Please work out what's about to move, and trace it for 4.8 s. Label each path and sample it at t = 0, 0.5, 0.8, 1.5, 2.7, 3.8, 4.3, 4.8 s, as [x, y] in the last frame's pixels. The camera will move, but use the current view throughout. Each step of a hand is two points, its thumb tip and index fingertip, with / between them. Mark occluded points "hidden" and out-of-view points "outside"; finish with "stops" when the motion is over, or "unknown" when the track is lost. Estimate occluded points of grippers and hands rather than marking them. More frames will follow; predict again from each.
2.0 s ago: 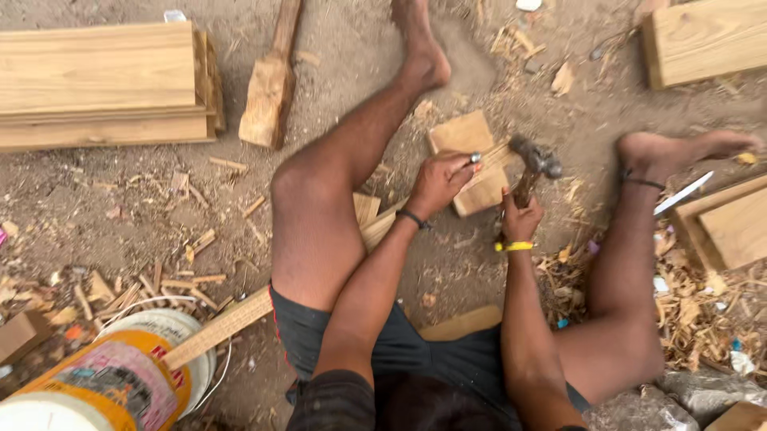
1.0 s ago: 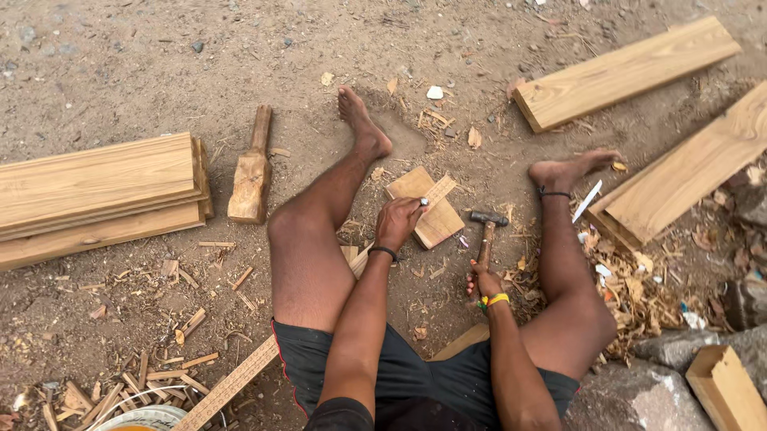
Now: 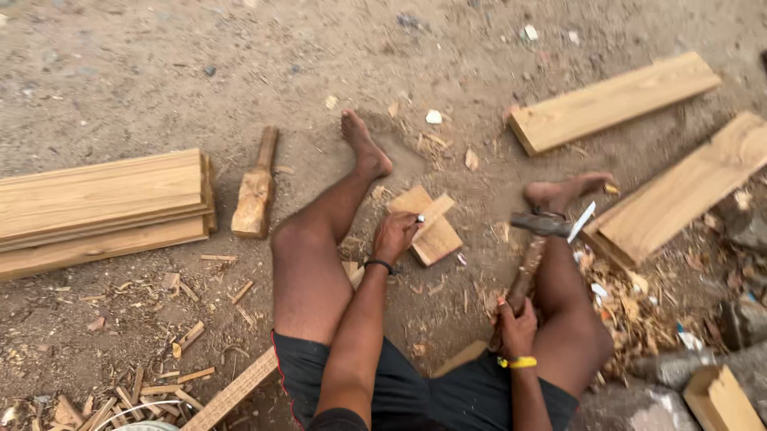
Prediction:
metal hammer with wooden handle: [529, 263] [492, 273] [472, 271] [569, 224] [617, 238] [614, 239] [482, 261] [608, 253]
right hand: [499, 303]/[505, 305] [480, 320]/[483, 318] [467, 320]/[472, 316] [509, 281]/[559, 261] [532, 274]/[564, 267] [527, 269]/[546, 266] [483, 309]/[492, 304] [528, 274]/[546, 267]

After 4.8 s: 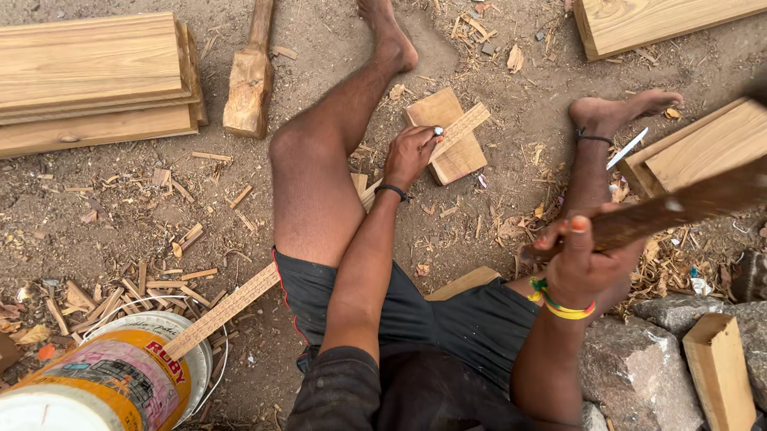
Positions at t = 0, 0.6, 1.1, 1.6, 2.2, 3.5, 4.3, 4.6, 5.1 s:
metal hammer with wooden handle: [695, 201] [499, 179] [708, 242] [492, 174] [698, 232] [485, 226] [471, 214] [483, 212] [490, 207]
small metal chisel: [436, 133] [439, 132] [445, 139] [445, 135] [445, 138] [453, 119] [464, 111] [449, 134] [451, 138]
long wooden plank with patterned edge: [366, 198] [366, 198] [366, 198] [366, 198] [366, 198] [366, 198] [366, 176] [355, 205] [369, 210]
left hand: [437, 140]/[437, 134] [441, 140]/[443, 133] [443, 145]/[444, 137] [444, 141]/[446, 133] [442, 144]/[443, 139] [454, 120]/[451, 116] [469, 113]/[466, 114] [456, 137]/[452, 136] [455, 140]/[454, 139]
right hand: [578, 216]/[602, 209] [490, 235]/[506, 230] [621, 226]/[646, 215] [489, 230]/[503, 224] [597, 222]/[611, 221] [471, 254]/[472, 253] [463, 238]/[462, 239] [468, 237]/[471, 237] [471, 235]/[475, 232]

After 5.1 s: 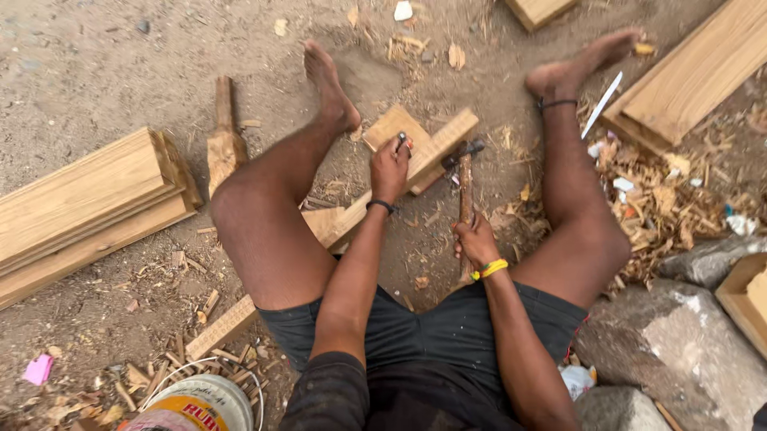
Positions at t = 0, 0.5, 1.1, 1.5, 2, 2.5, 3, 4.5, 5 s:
metal hammer with wooden handle: [465, 192] [457, 194] [508, 167] [595, 141] [451, 172] [597, 127] [454, 166] [511, 149] [610, 140]
small metal chisel: [400, 140] [403, 135] [420, 139] [420, 139] [423, 141] [421, 139] [430, 140] [418, 143] [422, 143]
left hand: [404, 140]/[405, 139] [407, 137]/[410, 134] [423, 144]/[420, 140] [420, 144]/[420, 137] [420, 146]/[423, 138] [423, 145]/[423, 141] [427, 146]/[429, 138] [418, 148]/[420, 144] [419, 149]/[420, 142]
right hand: [455, 224]/[459, 220] [449, 225]/[457, 224] [481, 223]/[490, 220] [512, 203]/[534, 184] [472, 217]/[489, 204] [510, 204]/[523, 196] [470, 213]/[488, 204] [478, 226]/[489, 220] [502, 206]/[521, 202]

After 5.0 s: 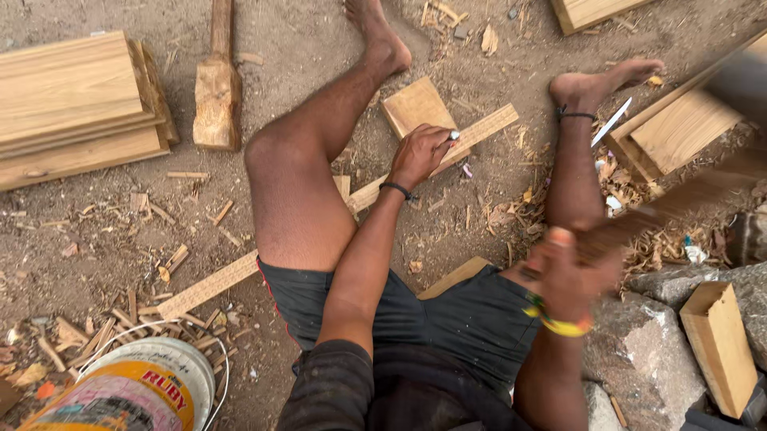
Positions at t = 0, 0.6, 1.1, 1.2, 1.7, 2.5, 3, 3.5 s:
metal hammer with wooden handle: [689, 192] [592, 185] [545, 165] [488, 170] [709, 239] [495, 192] [636, 176] [504, 174]
small metal chisel: [453, 136] [450, 139] [453, 136] [449, 138] [457, 139] [460, 154] [446, 136] [446, 141]
left hand: [449, 142]/[451, 136] [450, 146]/[451, 143] [451, 143]/[454, 139] [451, 145]/[454, 138] [456, 146]/[456, 142] [456, 157]/[461, 149] [446, 144]/[448, 140] [445, 147]/[447, 141]
right hand: [554, 229]/[572, 228] [525, 247]/[540, 239] [510, 224]/[526, 221] [485, 232]/[501, 229] [582, 254]/[599, 248] [484, 249]/[495, 255] [545, 236]/[560, 230] [490, 232]/[509, 228]

